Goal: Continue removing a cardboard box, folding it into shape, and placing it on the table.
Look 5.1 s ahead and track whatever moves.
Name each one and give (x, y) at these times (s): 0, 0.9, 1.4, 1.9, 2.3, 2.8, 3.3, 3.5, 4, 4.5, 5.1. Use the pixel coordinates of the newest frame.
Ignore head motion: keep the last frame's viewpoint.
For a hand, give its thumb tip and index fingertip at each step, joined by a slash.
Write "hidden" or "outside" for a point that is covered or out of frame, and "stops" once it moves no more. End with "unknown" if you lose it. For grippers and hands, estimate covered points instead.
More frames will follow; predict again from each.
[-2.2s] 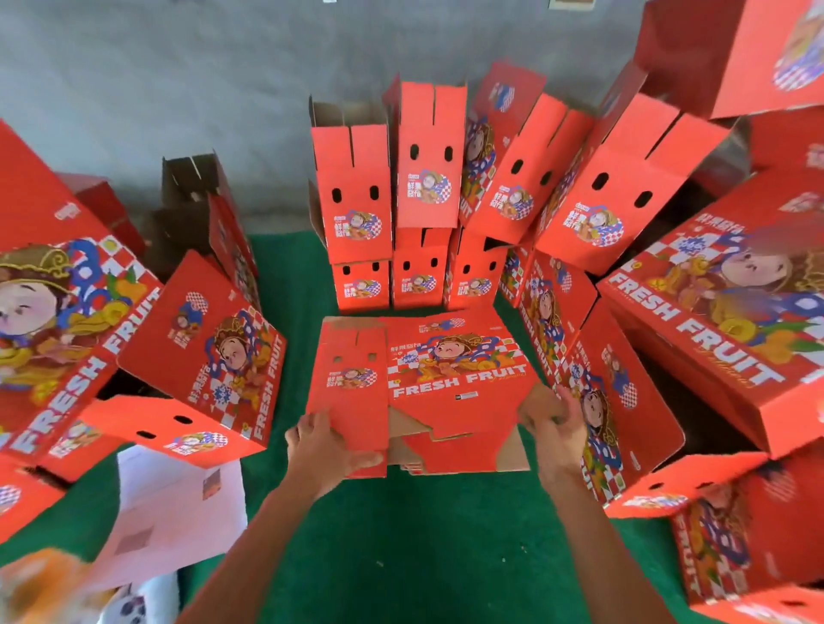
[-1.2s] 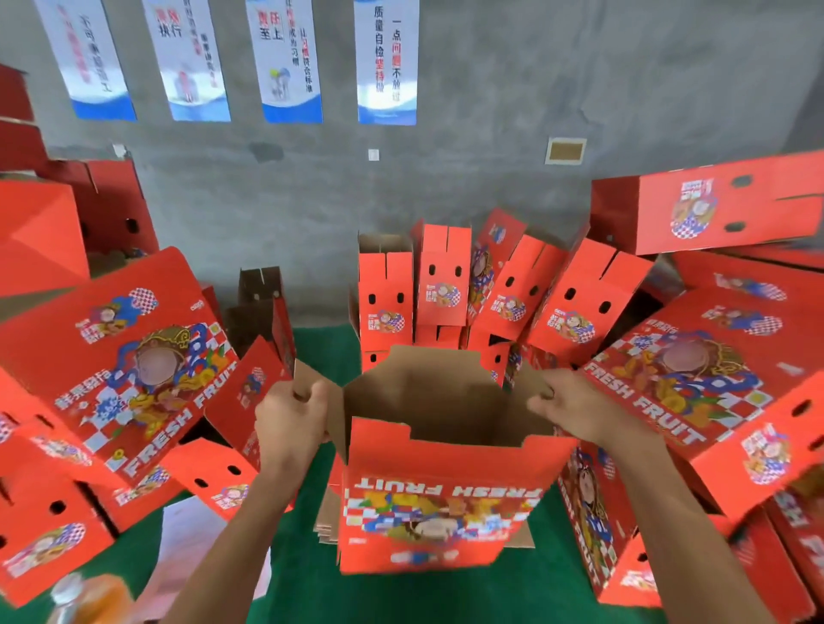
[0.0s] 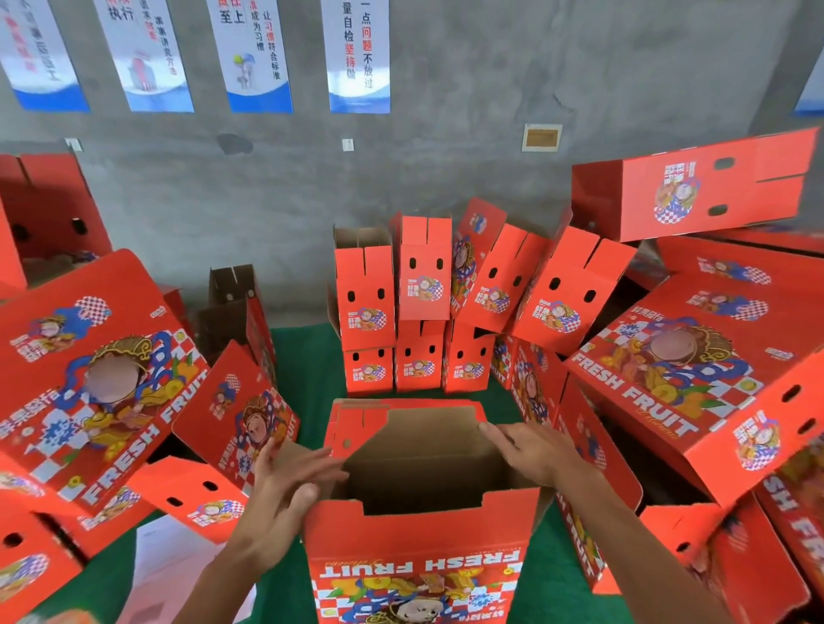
red fresh fruit cardboard box: (418, 521) (424, 528) (428, 531) (426, 545) (427, 543) (421, 539) (368, 452) (280, 348) outside outside outside
left hand: (333, 473)/(350, 459) (353, 477)/(336, 413) (383, 497)/(395, 485) (383, 462)/(382, 433) (401, 469)/(378, 436) (373, 460)/(352, 447) (292, 388)/(279, 404) (179, 356)/(189, 362) unknown
right hand: (483, 425)/(492, 447) (472, 479)/(459, 429) (464, 481)/(462, 408) (448, 478)/(456, 459) (441, 480)/(452, 438) (505, 470)/(506, 532) (459, 387)/(454, 409) (380, 351)/(389, 290) outside outside outside

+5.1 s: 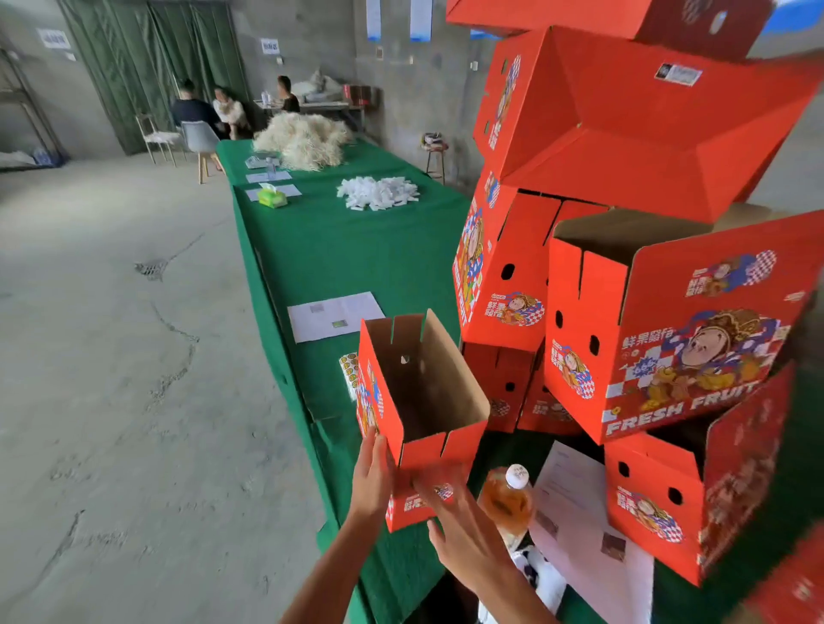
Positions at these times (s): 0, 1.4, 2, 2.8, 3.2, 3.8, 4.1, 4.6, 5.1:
red fresh fruit cardboard box: (418, 418) hidden hidden hidden (438, 498) stops
left hand: (384, 437)/(388, 422) outside outside outside outside outside outside outside outside
right hand: (430, 512)/(413, 467) outside unknown

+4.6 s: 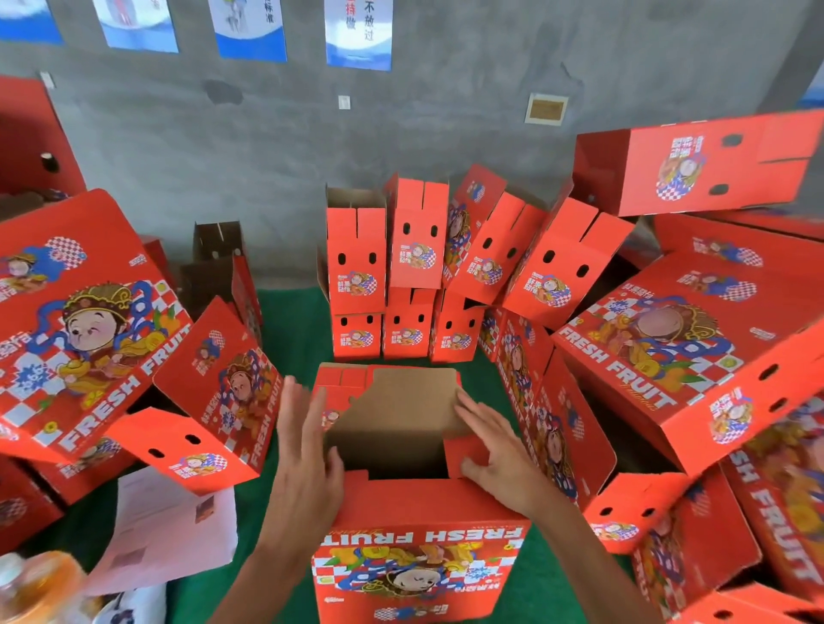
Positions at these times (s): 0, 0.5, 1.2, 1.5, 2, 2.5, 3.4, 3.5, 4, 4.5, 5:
red fresh fruit cardboard box: (415, 508) (420, 524) (421, 530) (412, 533) (355, 429) outside outside outside outside hidden hidden
red fresh fruit cardboard box: (354, 389) (354, 389) (354, 389) (354, 389) (354, 389) (354, 389) (354, 389) (354, 389) (354, 389) (354, 389) (376, 345)
left hand: (333, 449)/(322, 385) (346, 461)/(357, 401) (384, 447)/(365, 418) (369, 442)/(335, 427) (238, 362)/(239, 377) outside outside outside (63, 451)/(44, 411) (363, 489)/(349, 450) (356, 478)/(334, 459)
right hand: (466, 461)/(455, 400) (482, 428)/(465, 417) (482, 409)/(480, 433) (498, 465)/(505, 536) (466, 369)/(457, 343) outside outside outside (145, 436)/(144, 381) (407, 502)/(413, 460) (437, 472)/(442, 479)

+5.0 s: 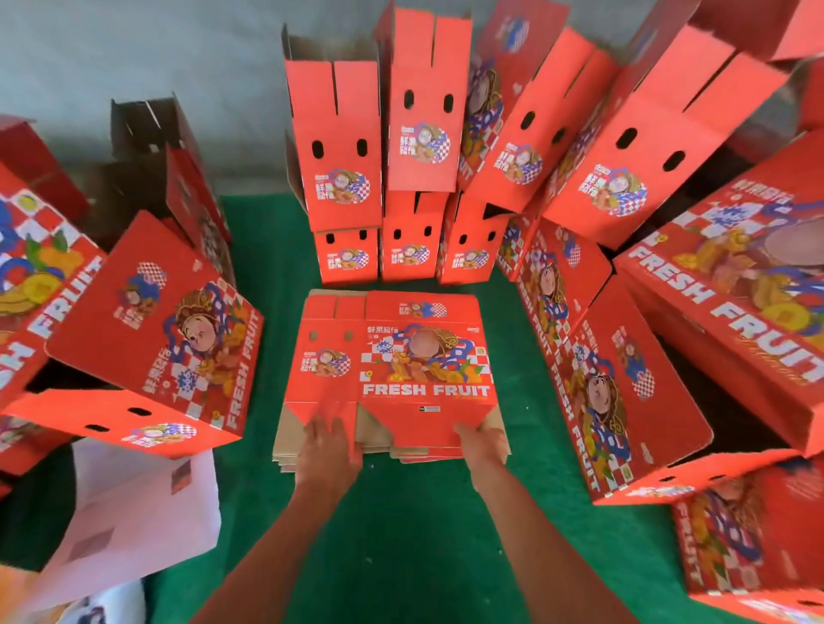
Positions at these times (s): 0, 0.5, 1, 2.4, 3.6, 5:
red fresh fruit cardboard box: (393, 373) (421, 372) (447, 430) (419, 576) (432, 591) (404, 619)
left hand: (359, 437)/(330, 413) (356, 435)/(329, 399) (289, 388)/(297, 393) (346, 480)/(329, 413) (393, 520)/(346, 458) (457, 515)/(362, 421)
right hand: (456, 426)/(462, 433) (475, 389)/(468, 384) (557, 313)/(578, 350) (504, 395)/(482, 417) (444, 499)/(474, 403) (547, 459)/(529, 520)

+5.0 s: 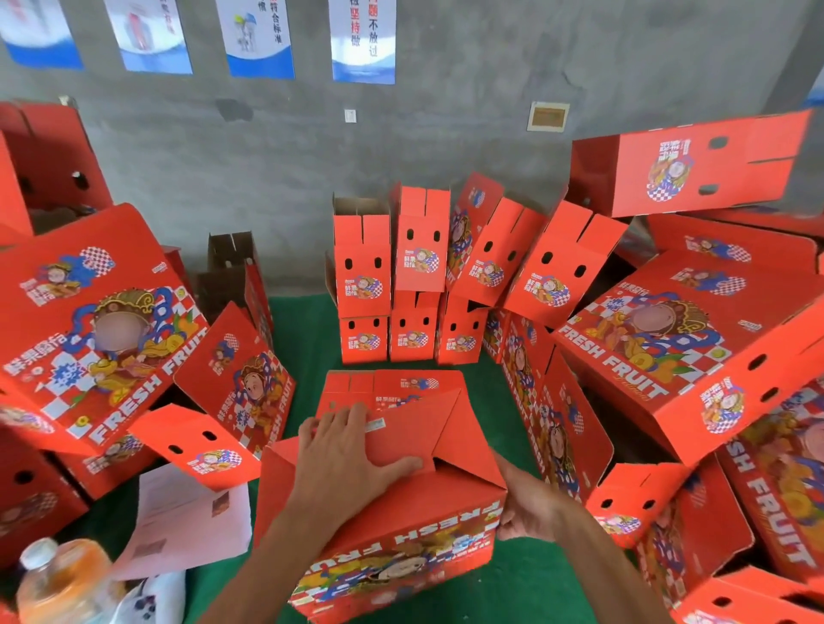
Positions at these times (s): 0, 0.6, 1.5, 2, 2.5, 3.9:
red fresh fruit cardboard box: (384, 502) (368, 507) (380, 436) (360, 283) outside outside
left hand: (419, 458)/(367, 417) (410, 481)/(416, 442) (444, 499)/(436, 411) (348, 370)/(299, 320) outside outside
right hand: (479, 438)/(476, 494) (469, 463)/(457, 503) (484, 419)/(470, 415) (374, 355)/(373, 312) outside outside

